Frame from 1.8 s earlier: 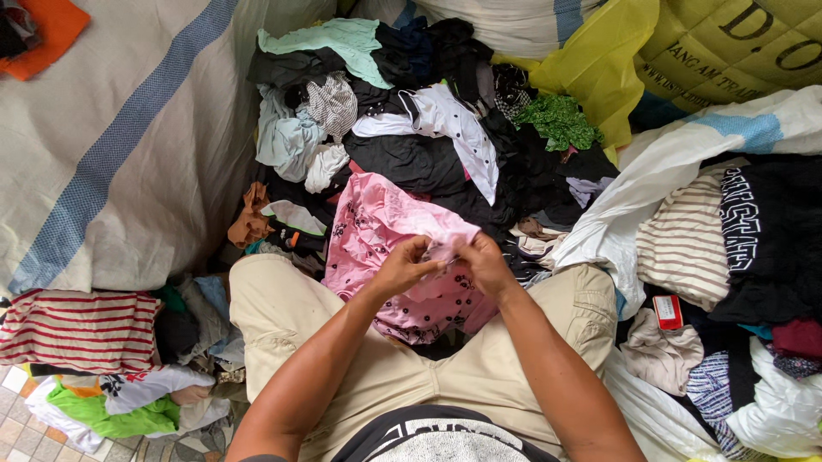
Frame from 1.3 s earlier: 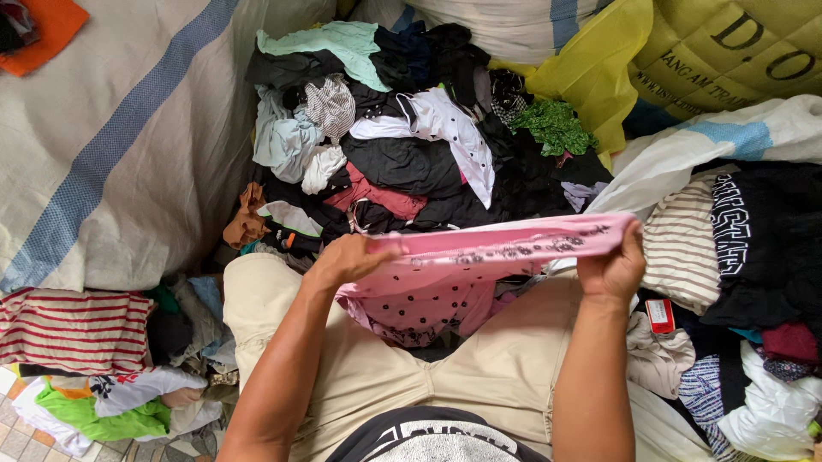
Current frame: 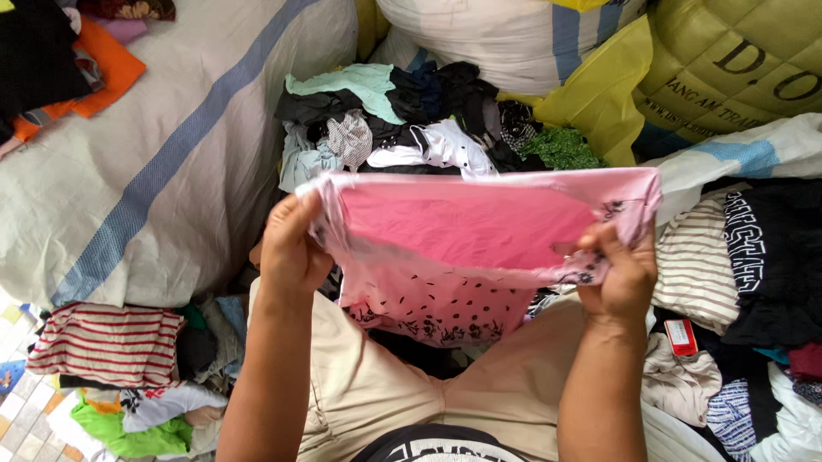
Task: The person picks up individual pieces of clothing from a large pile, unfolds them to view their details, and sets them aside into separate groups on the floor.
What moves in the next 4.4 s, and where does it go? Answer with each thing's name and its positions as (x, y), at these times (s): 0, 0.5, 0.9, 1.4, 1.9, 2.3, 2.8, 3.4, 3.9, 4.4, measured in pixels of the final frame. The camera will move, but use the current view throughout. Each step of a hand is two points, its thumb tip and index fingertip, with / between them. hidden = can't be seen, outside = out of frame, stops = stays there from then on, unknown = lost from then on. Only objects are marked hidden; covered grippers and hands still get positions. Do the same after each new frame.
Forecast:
pink floral sleeveless top: (462, 250) (447, 260) (451, 272) (452, 287) (459, 288) (443, 295) (453, 287) (448, 275) (466, 295) (431, 233)
left hand: (314, 195)/(327, 200) (411, 222)/(417, 228) (436, 247)/(450, 259) (436, 258)/(437, 247) (465, 297)/(457, 238) (420, 260)/(427, 248) (427, 248)/(434, 268) (349, 229)/(343, 233) (246, 276)/(236, 263) (357, 206)/(347, 184)
right hand: (609, 226)/(639, 191) (483, 249)/(468, 237) (469, 248)/(463, 257) (485, 264)/(482, 271) (461, 304)/(453, 293) (461, 291)/(460, 287) (491, 258)/(479, 263) (561, 247)/(552, 231) (691, 270)/(690, 253) (512, 183)/(523, 177)

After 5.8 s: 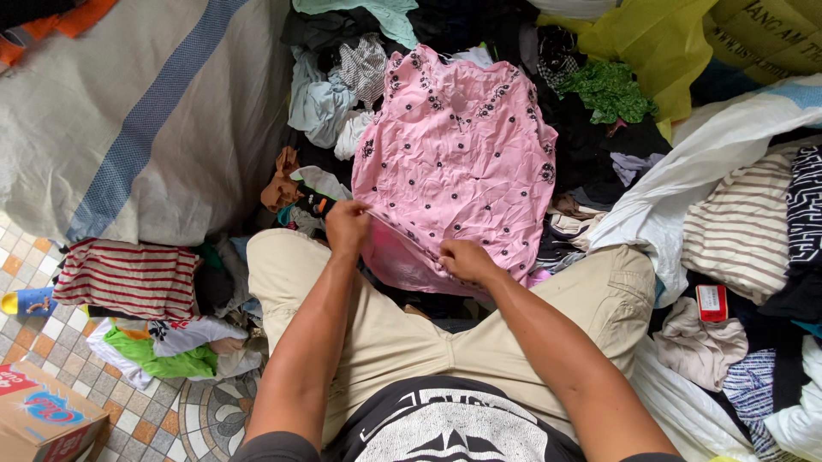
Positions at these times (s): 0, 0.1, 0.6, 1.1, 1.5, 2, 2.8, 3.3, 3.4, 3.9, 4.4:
pink floral sleeveless top: (452, 167) (452, 168) (456, 171) (465, 171) (456, 165) (443, 163) outside (466, 111) (464, 128) stops
left hand: (366, 211)/(370, 206) (353, 201)/(352, 195) (393, 198)/(391, 215) (391, 218)/(390, 213) (314, 200)/(313, 197) (228, 207)/(204, 216) outside (331, 197)/(338, 187) (338, 207)/(347, 199) (344, 227)/(345, 227) (342, 230)/(347, 232)
right hand: (440, 260)/(441, 256) (444, 255)/(446, 253) (417, 249)/(443, 241) (522, 201)/(517, 185) (522, 198)/(532, 183) (657, 198)/(669, 187) outside (573, 213)/(569, 196) (571, 224)/(558, 209) (567, 241)/(558, 238) (568, 249)/(555, 243)

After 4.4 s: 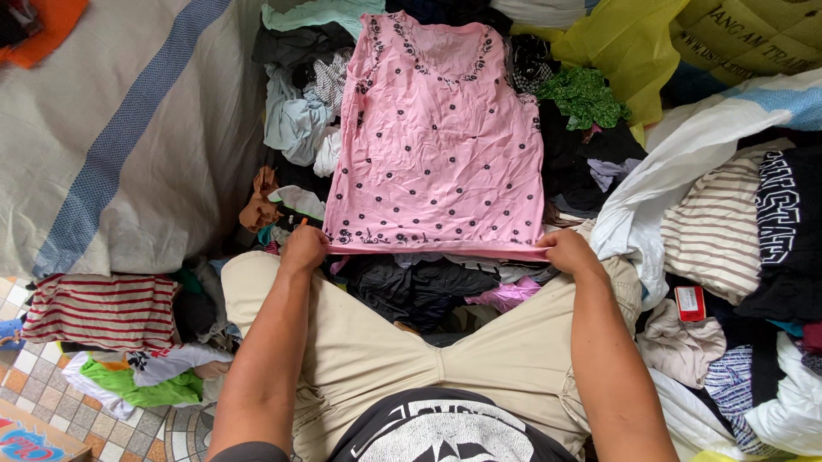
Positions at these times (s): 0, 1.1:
pink floral sleeveless top: (437, 141) (434, 158)
left hand: (324, 244)/(329, 246) (323, 261)/(316, 251)
right hand: (548, 253)/(536, 247) (535, 284)/(538, 275)

